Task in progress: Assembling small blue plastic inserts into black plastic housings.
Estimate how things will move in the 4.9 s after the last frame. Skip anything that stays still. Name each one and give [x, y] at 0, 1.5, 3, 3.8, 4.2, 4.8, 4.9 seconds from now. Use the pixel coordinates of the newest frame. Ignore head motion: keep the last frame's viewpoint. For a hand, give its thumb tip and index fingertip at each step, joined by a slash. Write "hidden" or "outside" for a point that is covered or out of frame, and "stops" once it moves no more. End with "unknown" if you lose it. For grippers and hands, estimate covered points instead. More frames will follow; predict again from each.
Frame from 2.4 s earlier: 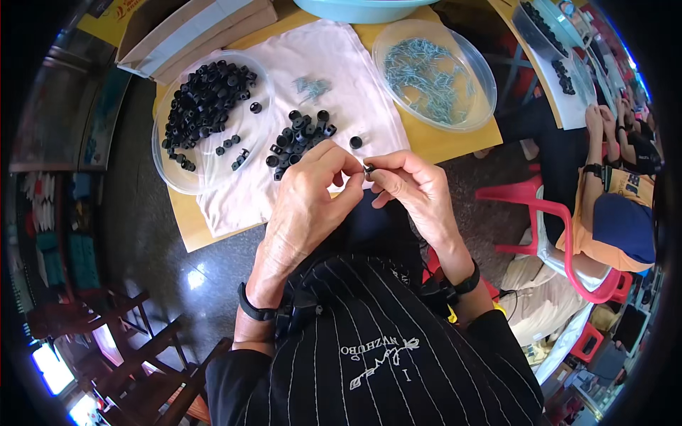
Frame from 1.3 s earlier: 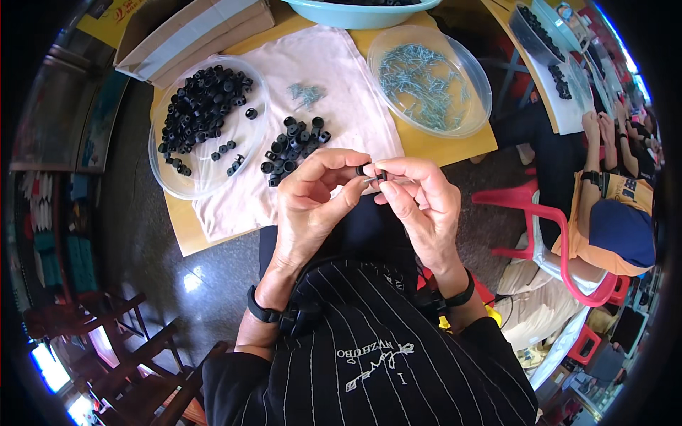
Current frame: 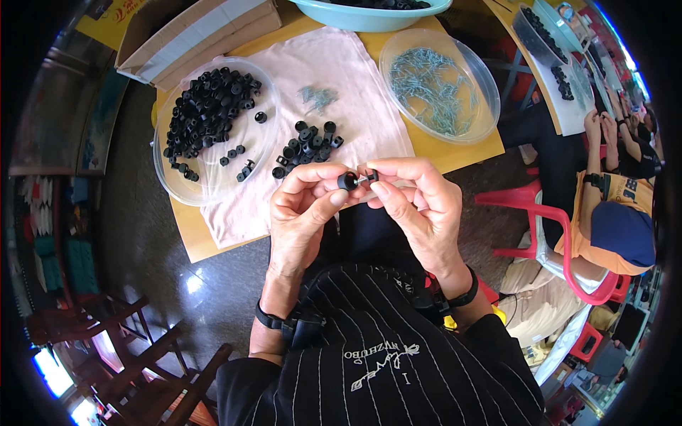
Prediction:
black cylindrical housing: [347, 181] [359, 178] [364, 171] hidden hidden hidden hidden
left hand: [339, 194]/[338, 169] [354, 195]/[350, 171] [358, 186]/[355, 171] [293, 164]/[295, 144] [282, 166]/[283, 147] [320, 100]/[323, 89] [326, 102]/[329, 89]
right hand: [379, 186]/[375, 165] [375, 187]/[376, 162] [376, 181]/[377, 164] [414, 1]/outside [333, 137]/[333, 122] [355, 154]/[357, 141] [367, 153]/[366, 140]

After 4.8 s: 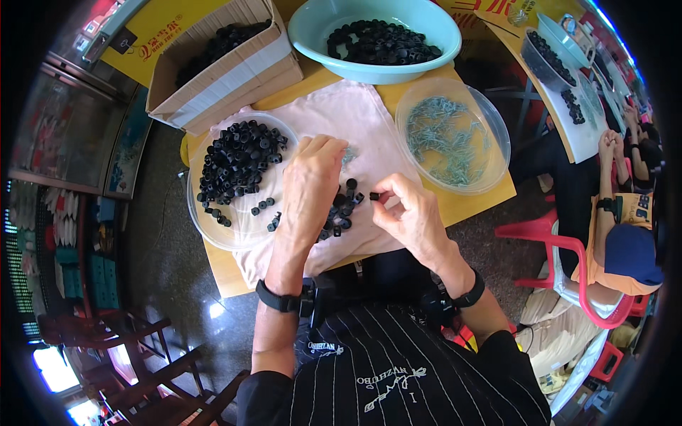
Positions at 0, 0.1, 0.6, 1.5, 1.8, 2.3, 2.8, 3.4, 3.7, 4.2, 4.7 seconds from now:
small black plastic cap: [374, 196] [385, 200] [383, 201] [381, 203] [384, 203] [404, 198] [402, 210] [377, 232] [382, 238] [394, 214] [395, 214]
left hand: [342, 156]/[344, 145] [348, 157]/[351, 144] [357, 164]/[356, 157] [365, 159]/[369, 152] [374, 161]/[374, 154] [377, 203]/[382, 190] [383, 225]/[381, 213] [361, 248]/[359, 240] [374, 250]/[368, 230] [357, 208]/[355, 194] [352, 208]/[352, 196]
right hand: [376, 207]/[377, 195] [386, 205]/[385, 194] [386, 217]/[383, 210] [385, 210]/[388, 204] [386, 212]/[390, 204] [413, 206]/[403, 195] [416, 214]/[399, 203] [389, 239]/[378, 228] [392, 243]/[382, 233] [403, 219]/[395, 210] [399, 218]/[393, 209]

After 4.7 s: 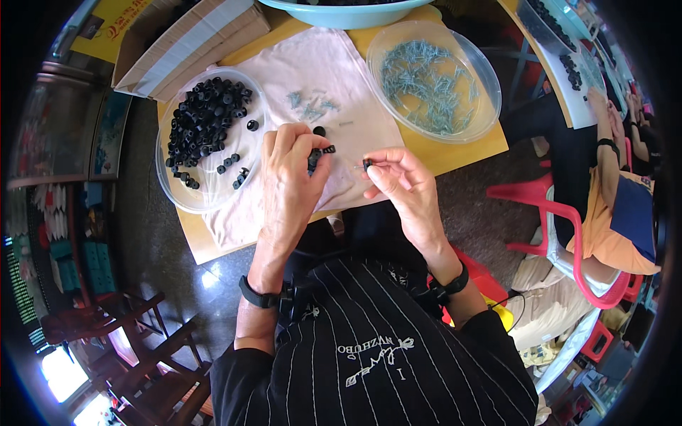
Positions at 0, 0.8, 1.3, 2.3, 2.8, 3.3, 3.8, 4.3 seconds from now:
small black plastic cap: [368, 164] [355, 186] [329, 186] [339, 183] [345, 184] [339, 176] [348, 172] [350, 159]
black cylindrical housing: [314, 158] [339, 183] [311, 189] [331, 187] [340, 189] [335, 180] [345, 175] [347, 164]
small bluish spring: [360, 168] [347, 191] [321, 187] hidden hidden hidden hidden hidden
left hand: [321, 159]/[320, 146] [333, 196]/[333, 174] [302, 202]/[302, 173] [329, 201]/[323, 180] [331, 201]/[330, 184] [333, 197]/[325, 177] [345, 191]/[335, 173] [342, 181]/[335, 160]
right hand: [372, 169]/[366, 158] [363, 196]/[356, 176] [340, 197]/[336, 174] [351, 193]/[345, 173] [354, 190]/[348, 172] [351, 195]/[342, 165] [359, 183]/[352, 161] [359, 170]/[354, 152]

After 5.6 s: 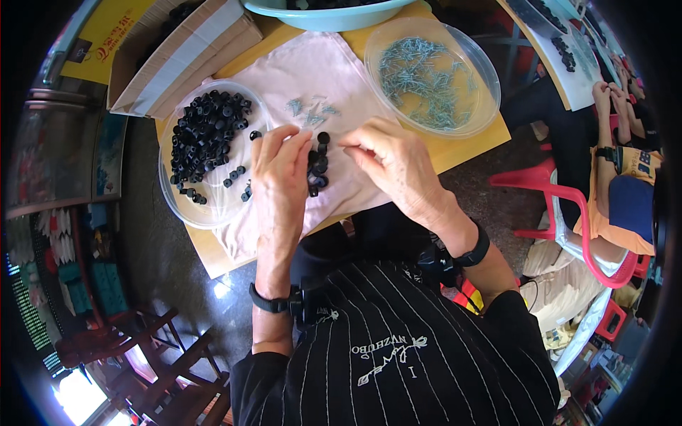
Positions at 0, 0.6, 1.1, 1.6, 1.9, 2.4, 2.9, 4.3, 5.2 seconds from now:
small black plastic cap: hidden hidden [342, 157] [360, 161] [370, 164] [367, 171] [362, 176] [374, 181] [350, 203]
black cylindrical housing: hidden hidden hidden [343, 157] [343, 157] [343, 157] [343, 157] [349, 185] [332, 201]
small bluish spring: hidden hidden hidden hidden hidden hidden hidden [362, 184] [343, 202]
left hand: [306, 145]/[306, 135] [296, 173]/[293, 164] [303, 158]/[302, 150] [337, 143]/[335, 140] [337, 142]/[337, 138] [341, 187]/[339, 178] [348, 193]/[344, 186] [346, 201]/[336, 174] [320, 213]/[326, 186]
right hand: [352, 152]/[349, 143] [349, 168]/[347, 159] [335, 166]/[336, 154] [377, 174]/[378, 170] [378, 171]/[375, 164] [380, 175]/[365, 166] [375, 181]/[362, 172] [385, 189]/[371, 167] [362, 216]/[355, 191]

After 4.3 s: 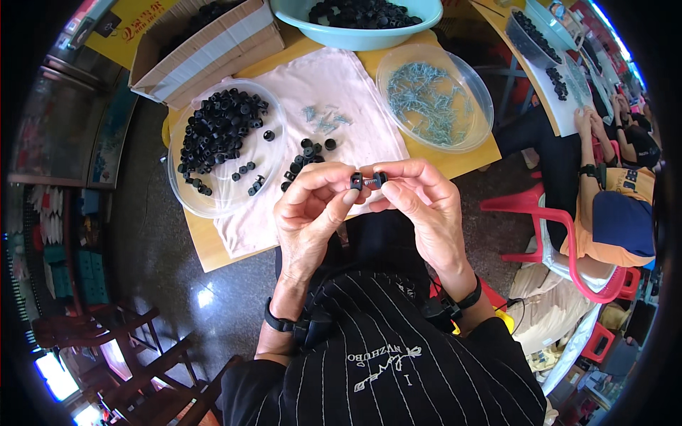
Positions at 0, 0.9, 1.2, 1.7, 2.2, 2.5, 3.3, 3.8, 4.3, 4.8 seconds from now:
small black plastic cap: [379, 179] [358, 193] [357, 193] [354, 187] [358, 178] [355, 176] [363, 175] [363, 179] [357, 177] [380, 78]
black cylindrical housing: [357, 181] [340, 195] [344, 195] [348, 189] [352, 182] [350, 180] [361, 178] [360, 182] [356, 181] [377, 80]
small bluish spring: [369, 181] [351, 194] hidden hidden hidden hidden hidden hidden hidden hidden
left hand: [353, 196]/[346, 170] [328, 205]/[335, 182] [332, 206]/[335, 181] [344, 203]/[338, 179] [350, 199]/[345, 177] [348, 195]/[339, 175] [358, 196]/[350, 177] [355, 198]/[350, 185] [343, 191]/[350, 184] [295, 197]/[294, 183]
right hand: [389, 185]/[377, 167] [368, 205]/[364, 183] [365, 205]/[365, 184] [370, 199]/[362, 175] [368, 184]/[361, 169] [365, 193]/[361, 165] [373, 189]/[370, 166] [371, 191]/[372, 167] [365, 192]/[367, 171] [376, 93]/[383, 73]

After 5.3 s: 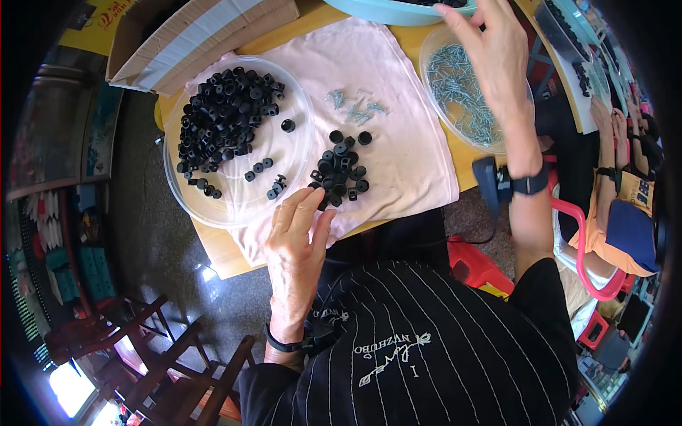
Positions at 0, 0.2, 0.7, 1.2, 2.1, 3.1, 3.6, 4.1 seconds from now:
small black plastic cap: hidden hidden hidden [393, 176] [410, 159] [424, 168] [418, 183] [410, 188]
black cylindrical housing: hidden hidden [374, 158] [383, 162] [400, 169] stops
left hand: [323, 211]/[319, 192] [330, 210]/[328, 190] [338, 198]/[337, 180] [385, 189]/[390, 167] [351, 122]/[347, 118] [386, 147]/[385, 139] [392, 188]/[389, 171] [391, 198]/[391, 185]
right hand: [447, 14]/[456, 0] [358, 144]/[347, 132] [382, 167]/[376, 151] [402, 181]/[395, 169] [416, 169]/[419, 156] [422, 183]/[427, 161] [426, 196]/[416, 169] [420, 198]/[411, 177]

